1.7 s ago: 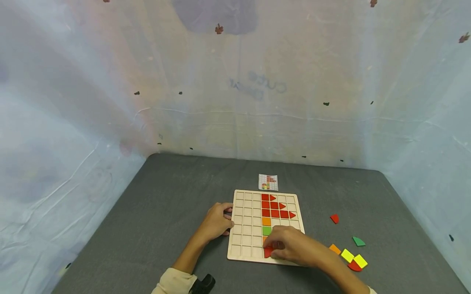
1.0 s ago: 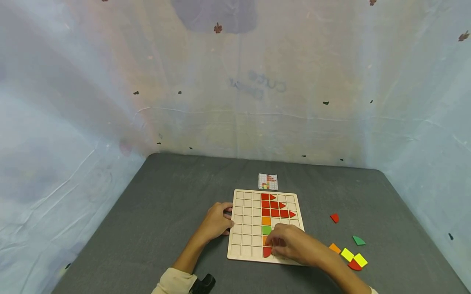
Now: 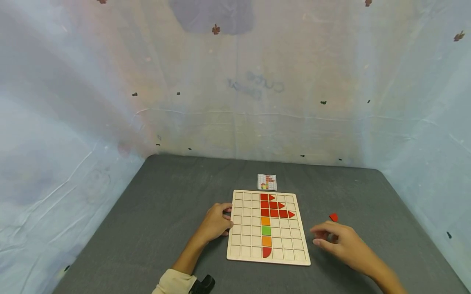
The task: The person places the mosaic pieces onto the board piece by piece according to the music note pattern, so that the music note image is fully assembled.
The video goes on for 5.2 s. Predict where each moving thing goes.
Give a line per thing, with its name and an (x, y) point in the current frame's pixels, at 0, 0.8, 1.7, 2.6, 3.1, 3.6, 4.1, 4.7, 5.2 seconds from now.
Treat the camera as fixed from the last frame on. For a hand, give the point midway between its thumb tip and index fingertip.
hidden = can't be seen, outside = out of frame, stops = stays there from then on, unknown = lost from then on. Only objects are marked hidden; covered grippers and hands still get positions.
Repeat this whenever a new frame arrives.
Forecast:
yellow square tile: (359, 259) (359, 259) (364, 262) (350, 252) (324, 245) (300, 244) (280, 245) (266, 248) (258, 250)
right hand: (310, 239) (355, 252) (360, 265) (349, 256) (323, 249) (298, 247) (279, 248) (264, 252) (257, 254)

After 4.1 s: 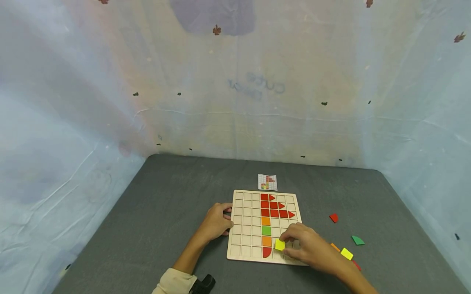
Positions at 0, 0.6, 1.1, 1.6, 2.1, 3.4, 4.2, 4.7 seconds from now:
yellow square tile: (280, 245) (266, 248) (258, 250) stops
right hand: (279, 249) (264, 252) (257, 254) (256, 254) (257, 251) (320, 243) (340, 253) (342, 254)

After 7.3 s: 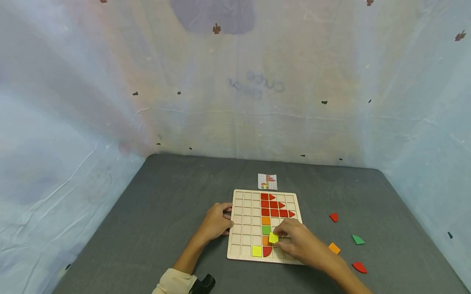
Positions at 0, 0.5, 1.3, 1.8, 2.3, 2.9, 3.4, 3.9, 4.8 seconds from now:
yellow square tile: (273, 238) (261, 240) stops
right hand: (272, 241) (259, 243) (255, 242) (254, 243) (257, 242) (256, 253) (266, 242) (290, 236) (322, 246)

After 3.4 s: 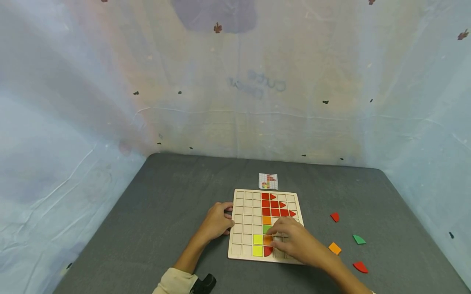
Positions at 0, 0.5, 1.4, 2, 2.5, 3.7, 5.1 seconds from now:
orange square tile: (335, 248) (335, 248) (335, 248) (334, 252) (335, 251) (302, 237) (260, 234)
right hand: (267, 241) (291, 236) (323, 245) (330, 253) (330, 256) (299, 239) (257, 237)

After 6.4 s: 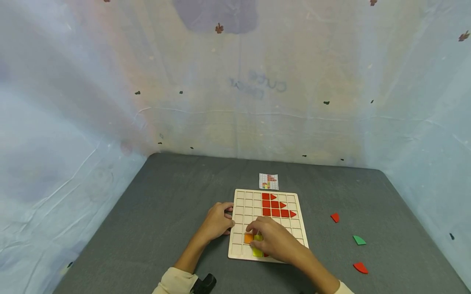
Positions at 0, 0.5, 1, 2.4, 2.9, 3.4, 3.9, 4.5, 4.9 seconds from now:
right hand: (246, 239) (247, 239) (265, 233) (337, 233) (354, 236) (355, 241) (354, 239) (348, 239) (348, 241)

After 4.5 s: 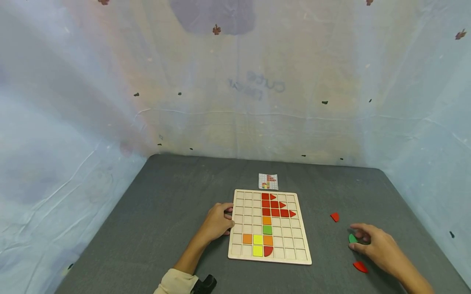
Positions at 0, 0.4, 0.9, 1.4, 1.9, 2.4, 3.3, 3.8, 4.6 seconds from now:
green quarter-circle tile: (352, 238) (350, 239) (340, 236) (317, 233) (290, 237) (271, 242) (250, 248) stops
right hand: (348, 238) (347, 240) (338, 239) (314, 236) (287, 238) (268, 243) (245, 251) (245, 251) (248, 247)

